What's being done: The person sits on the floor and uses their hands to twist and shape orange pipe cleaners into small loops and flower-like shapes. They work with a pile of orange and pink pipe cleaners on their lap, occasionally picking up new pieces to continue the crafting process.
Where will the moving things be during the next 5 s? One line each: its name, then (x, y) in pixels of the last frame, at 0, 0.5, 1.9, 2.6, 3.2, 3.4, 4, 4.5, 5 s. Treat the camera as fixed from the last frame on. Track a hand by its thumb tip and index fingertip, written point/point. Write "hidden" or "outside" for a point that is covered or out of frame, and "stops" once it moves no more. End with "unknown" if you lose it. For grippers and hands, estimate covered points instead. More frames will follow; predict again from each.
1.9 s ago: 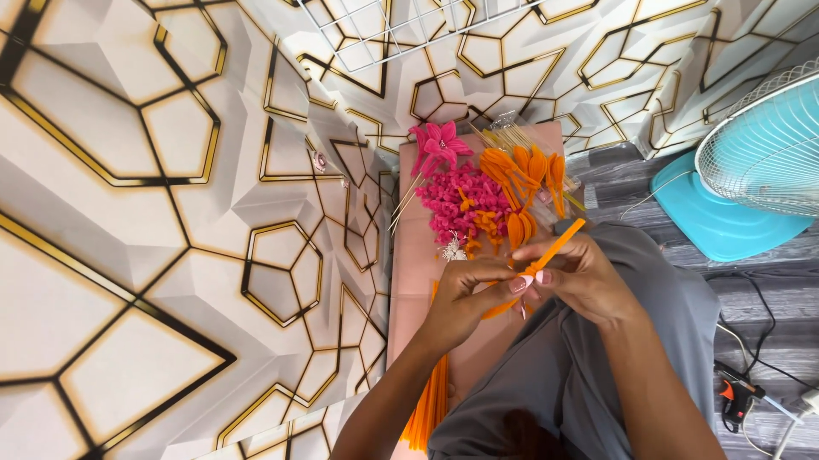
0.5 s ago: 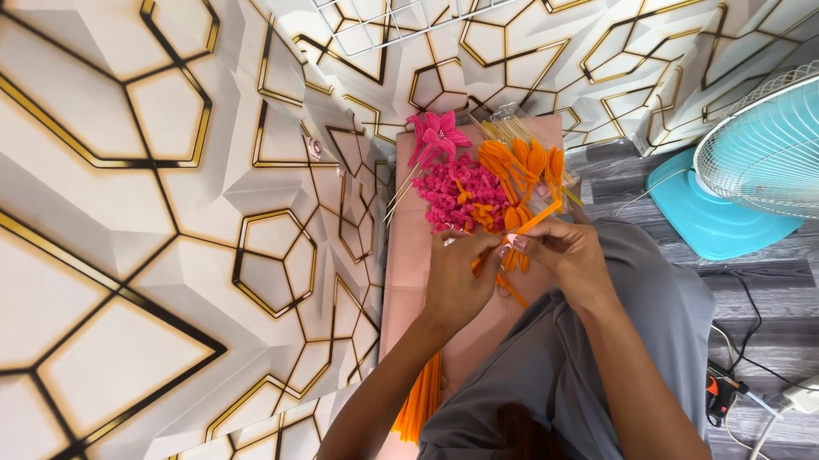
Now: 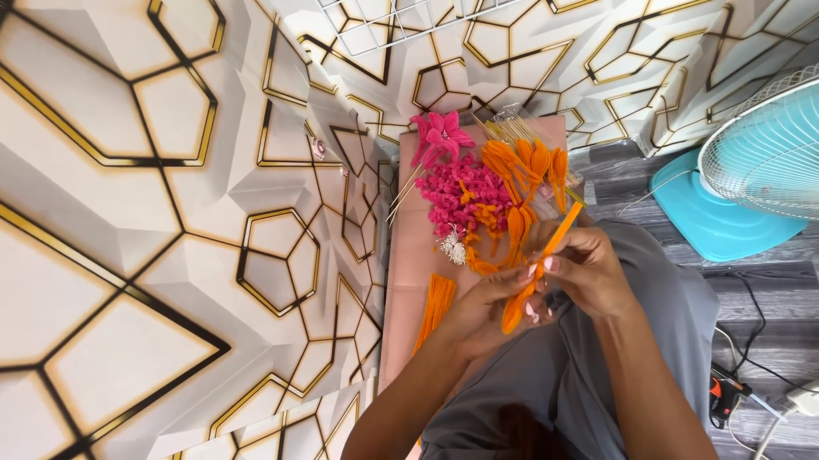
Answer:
orange pipe cleaner petal with stem: (534, 277) (519, 236) (534, 243) (541, 249) (519, 229) (534, 237) (541, 269) (530, 246) (525, 240)
left hand: (535, 269)/(542, 284) (504, 252)/(509, 247) (545, 276)/(529, 243) (539, 253)/(546, 271) (513, 238)/(528, 251) (530, 246)/(534, 255) (538, 269)/(547, 280) (525, 256)/(523, 253) (508, 241)/(508, 228)
right hand: (540, 262)/(539, 265) (514, 239)/(521, 246) (544, 234)/(548, 242) (547, 241)/(555, 243) (551, 237)/(541, 229) (543, 251)/(541, 225) (547, 263)/(548, 258) (543, 242)/(537, 239) (536, 243)/(536, 248)

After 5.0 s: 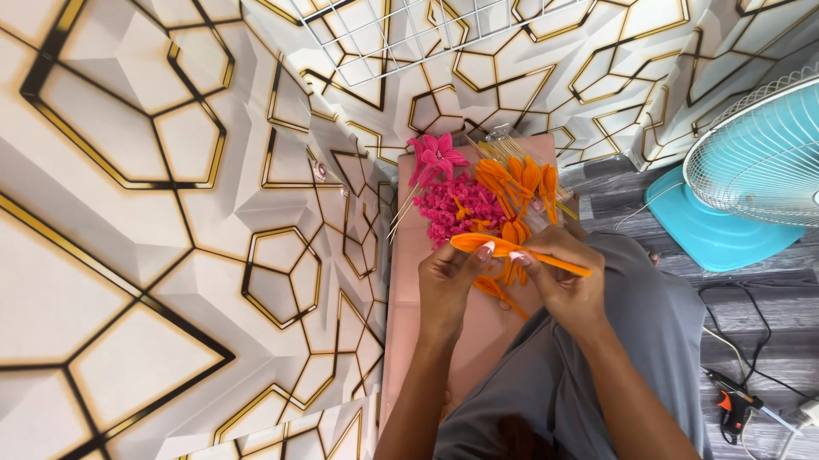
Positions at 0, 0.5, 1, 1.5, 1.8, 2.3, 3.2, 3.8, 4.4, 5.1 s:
orange pipe cleaner petal with stem: (505, 248) (491, 261) (489, 258) (493, 260) (506, 252) (497, 251) (480, 248) (480, 259) (486, 243) (492, 237)
left hand: (490, 249)/(490, 238) (487, 253)/(490, 237) (489, 241)/(489, 227) (497, 232)/(500, 222) (490, 229)/(499, 245) (493, 224)/(486, 255) (467, 230)/(490, 226) (468, 238)/(452, 214) (466, 225)/(482, 221) (472, 216)/(451, 180)
right hand: (515, 250)/(516, 255) (503, 271)/(490, 277) (494, 272)/(494, 285) (496, 270)/(498, 290) (512, 263)/(512, 280) (504, 264)/(507, 282) (486, 258)/(494, 249) (483, 265)/(494, 260) (493, 258)/(503, 256) (496, 256)/(507, 251)

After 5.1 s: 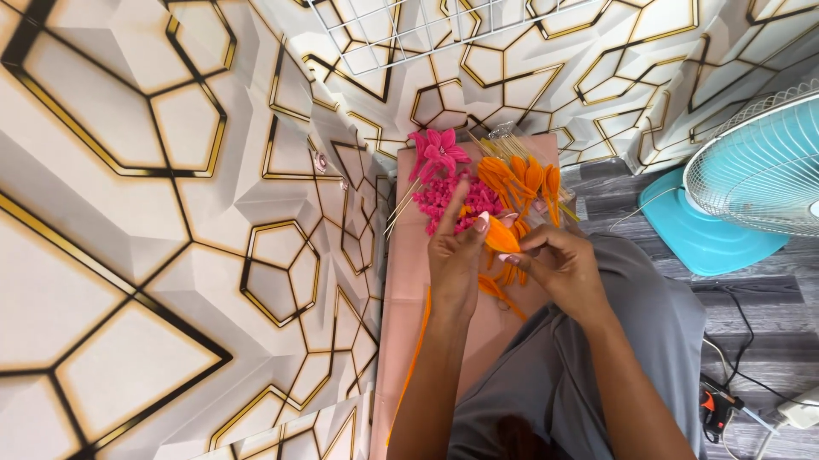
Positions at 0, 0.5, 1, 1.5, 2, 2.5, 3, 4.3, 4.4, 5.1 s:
orange pipe cleaner petal with stem: (503, 239) (529, 245) (517, 251) (529, 258) (521, 261) (509, 257) (508, 259) (502, 259) (498, 257) (514, 253)
left hand: (485, 217)/(462, 179) (516, 239)/(515, 234) (515, 246)/(510, 244) (515, 249)/(518, 248) (512, 248)/(512, 249) (499, 245)/(501, 245) (500, 246)/(502, 248) (501, 249)/(499, 253) (500, 247)/(497, 248) (505, 256)/(503, 255)
right hand: (505, 258)/(517, 254) (516, 275)/(526, 266) (522, 257)/(525, 254) (538, 253)/(541, 254) (531, 254)/(533, 258) (519, 265)/(519, 259) (546, 246)/(544, 242) (510, 264)/(510, 264) (500, 270)/(501, 262) (527, 253)/(530, 249)

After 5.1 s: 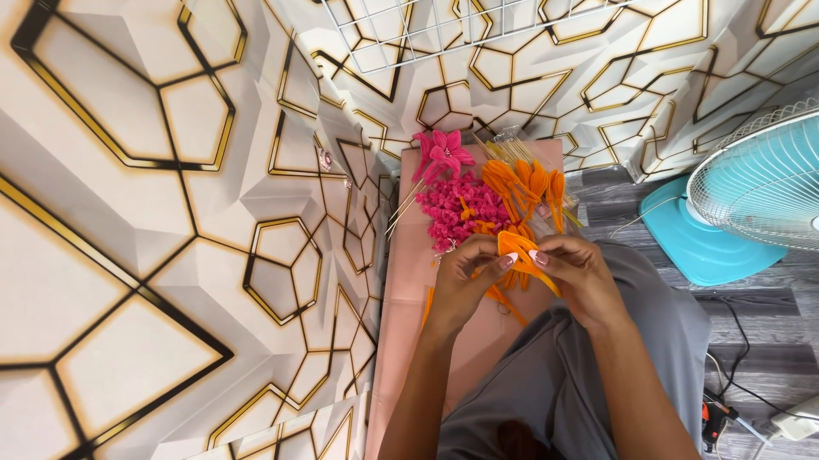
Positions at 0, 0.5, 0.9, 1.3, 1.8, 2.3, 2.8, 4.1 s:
orange pipe cleaner petal with stem: (522, 257) (519, 252) (514, 256) (512, 259) (489, 267) (457, 280) (450, 305) hidden
bundle of straight orange pipe cleaners: (427, 304) (427, 304) (427, 304) (427, 304) (427, 304) (427, 304) (427, 304) (426, 352)
left hand: (515, 260)/(512, 259) (510, 258)/(508, 257) (508, 261)/(506, 259) (510, 257)/(507, 254) (461, 264)/(470, 269) (444, 282)/(450, 278) (434, 314)/(432, 308) (461, 344)/(462, 335)
right hand: (534, 257)/(537, 253) (533, 251)/(531, 247) (519, 260)/(519, 255) (516, 260)/(519, 258) (504, 270)/(504, 267) (485, 294)/(472, 290) (468, 328)/(469, 321) (488, 305)/(481, 316)

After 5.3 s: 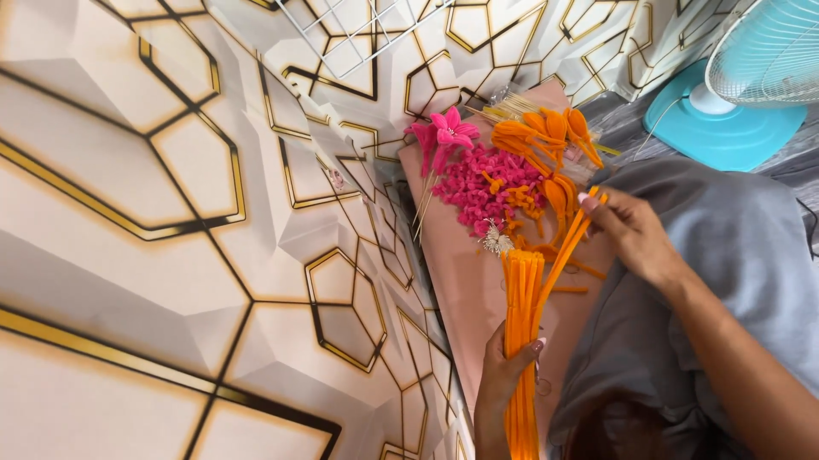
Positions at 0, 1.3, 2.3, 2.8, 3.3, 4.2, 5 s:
bundle of straight orange pipe cleaners: (521, 355) (491, 367) stops
few long orange pipe cleaners: (553, 281) (573, 269) (555, 240) (539, 186) (544, 187) (557, 182) (577, 182)
left hand: (543, 340)/(535, 328) (551, 329)/(563, 329) (494, 306)/(498, 320) (543, 283)/(548, 285) (568, 295)/(572, 304) (567, 305)/(582, 305) (571, 303)/(576, 303)
right hand: (583, 199)/(593, 227) (645, 198)/(619, 207) (660, 198)/(632, 187) (570, 261)/(563, 251) (567, 273)/(574, 279) (566, 291)/(561, 294) (564, 289)/(551, 279)

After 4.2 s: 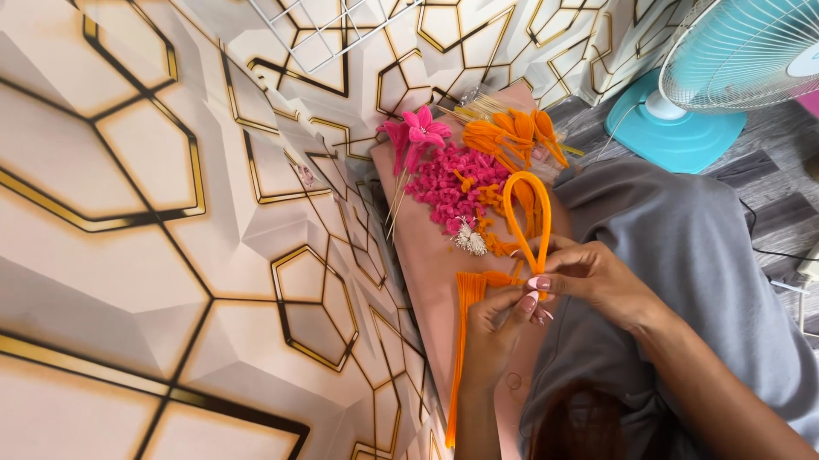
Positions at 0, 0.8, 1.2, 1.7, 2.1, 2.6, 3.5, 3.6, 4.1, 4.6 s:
few long orange pipe cleaners: (523, 176) (542, 177) (563, 188) (534, 188) (531, 199) (545, 195) (526, 238) (523, 245) (533, 248) (523, 258)
left hand: (534, 297)/(548, 297) (537, 294)/(542, 294) (537, 304)/(548, 306) (524, 296)/(536, 296) (522, 295)/(532, 298) (524, 296)/(534, 299) (516, 304)/(526, 302) (518, 306)/(524, 304) (527, 314)/(531, 316) (526, 321)/(532, 316)
right hand: (533, 283)/(528, 286) (531, 281)/(518, 272) (568, 237)/(522, 211) (567, 191)/(501, 174) (552, 216)/(506, 188) (552, 201)/(529, 186) (530, 218)/(515, 212) (525, 219)/(512, 212) (534, 206)/(531, 201) (512, 210)/(504, 213)

